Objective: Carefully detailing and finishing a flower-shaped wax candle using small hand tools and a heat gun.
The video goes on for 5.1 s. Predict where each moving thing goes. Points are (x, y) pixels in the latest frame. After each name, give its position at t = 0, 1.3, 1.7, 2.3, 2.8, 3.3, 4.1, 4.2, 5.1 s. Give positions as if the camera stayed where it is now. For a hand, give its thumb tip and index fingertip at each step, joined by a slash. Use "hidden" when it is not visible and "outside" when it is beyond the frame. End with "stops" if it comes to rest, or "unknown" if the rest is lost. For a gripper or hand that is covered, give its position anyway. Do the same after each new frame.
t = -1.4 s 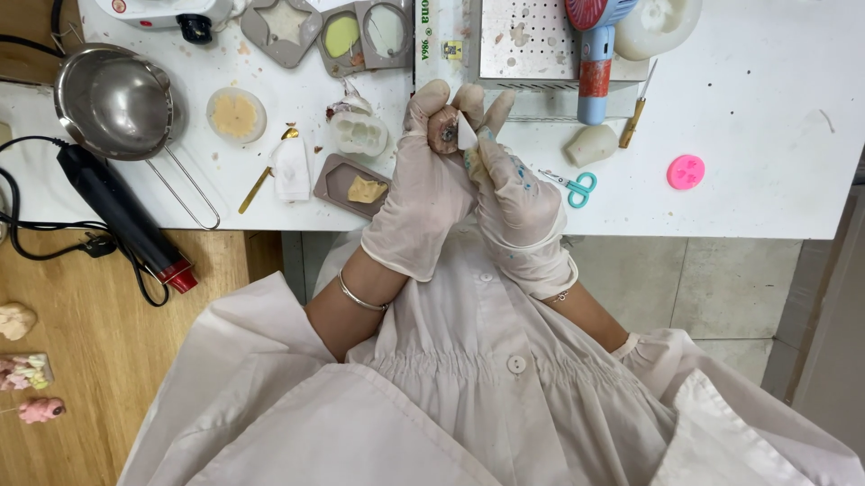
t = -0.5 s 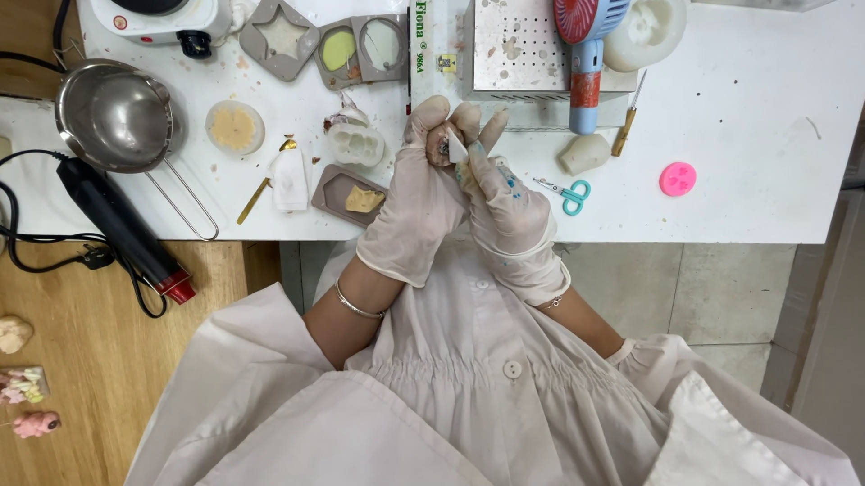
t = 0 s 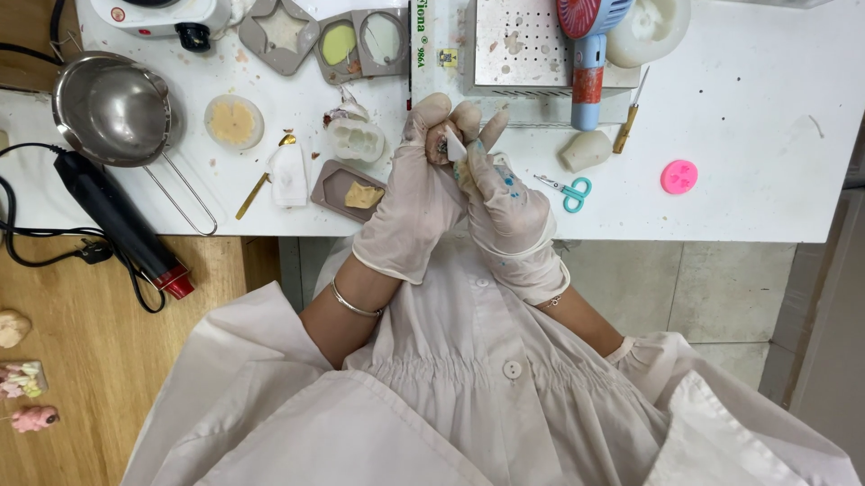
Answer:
brown flower-shaped wax candle: (439, 144) (448, 139) (433, 130) (412, 118) (414, 129) (445, 136) (450, 148) stops
yellow carving tool with white blade: (457, 150) (456, 156) (480, 154) (465, 157) (490, 170) (462, 146) (463, 149) (469, 146) (463, 154)
left hand: (432, 107)/(443, 111) (441, 93)/(451, 115) (427, 93)/(443, 100) (381, 92)/(402, 95) (392, 95)/(409, 92) (434, 90)/(450, 96) (436, 100)/(462, 103) (441, 103)/(462, 104) (436, 105)/(462, 111)
right hand: (468, 173)/(471, 146) (473, 174)/(471, 150) (486, 176)/(488, 151) (477, 171)/(476, 154) (495, 187)/(497, 167) (470, 169)/(475, 138) (474, 173)/(475, 148) (474, 174)/(476, 146) (477, 180)/(474, 156)

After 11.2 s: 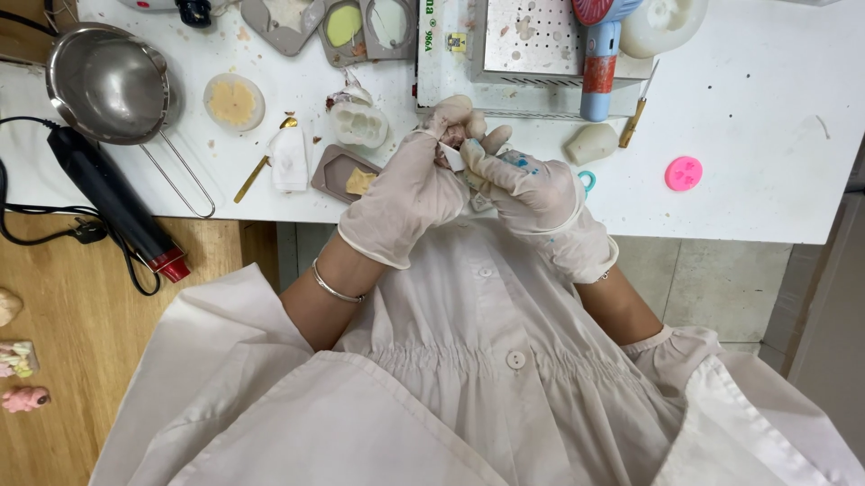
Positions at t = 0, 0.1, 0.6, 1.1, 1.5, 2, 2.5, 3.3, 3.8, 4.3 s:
brown flower-shaped wax candle: (451, 140) (448, 138) (441, 126) (437, 156) (428, 158) (430, 149) (470, 155) (479, 148) (478, 149) (468, 161)
yellow carving tool with white blade: (456, 161) (467, 155) (473, 163) (492, 179) (467, 211) (500, 164) (502, 190) (505, 183) (504, 184) (489, 214)
left hand: (450, 102)/(465, 115) (440, 97)/(463, 106) (465, 134)/(455, 96) (419, 136)/(439, 118) (412, 137)/(425, 123) (435, 146)/(444, 123) (456, 181)/(437, 124) (460, 158)/(460, 125) (454, 159)/(460, 135) (490, 197)/(473, 110)
right hand: (480, 179)/(468, 154) (483, 177)/(475, 146) (483, 183)/(478, 152) (468, 176)/(476, 133) (466, 218)/(445, 171) (474, 158)/(471, 139) (496, 136)/(471, 146) (507, 134)/(479, 144) (504, 139)/(478, 139) (501, 137)/(457, 154)

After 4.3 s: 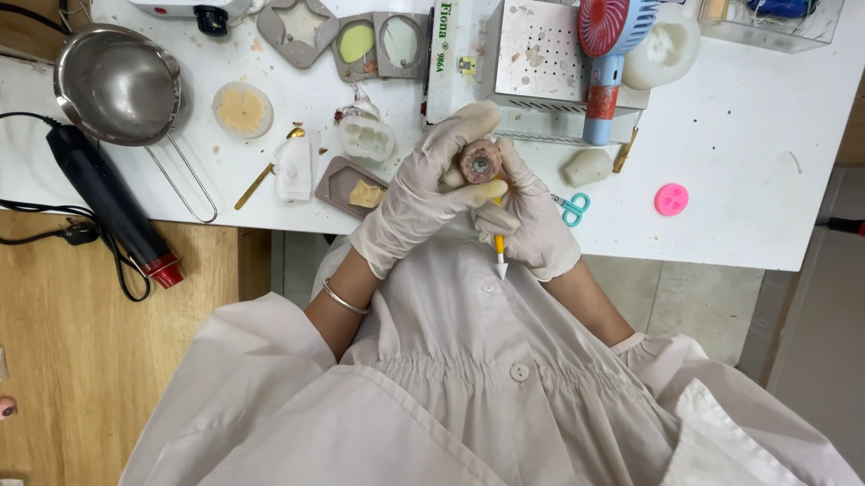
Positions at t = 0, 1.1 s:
brown flower-shaped wax candle: (480, 162) (462, 143)
yellow carving tool with white blade: (499, 216) (484, 166)
left hand: (500, 199)/(487, 111) (478, 166)/(470, 103)
right hand: (515, 139)/(470, 155) (495, 178)/(502, 154)

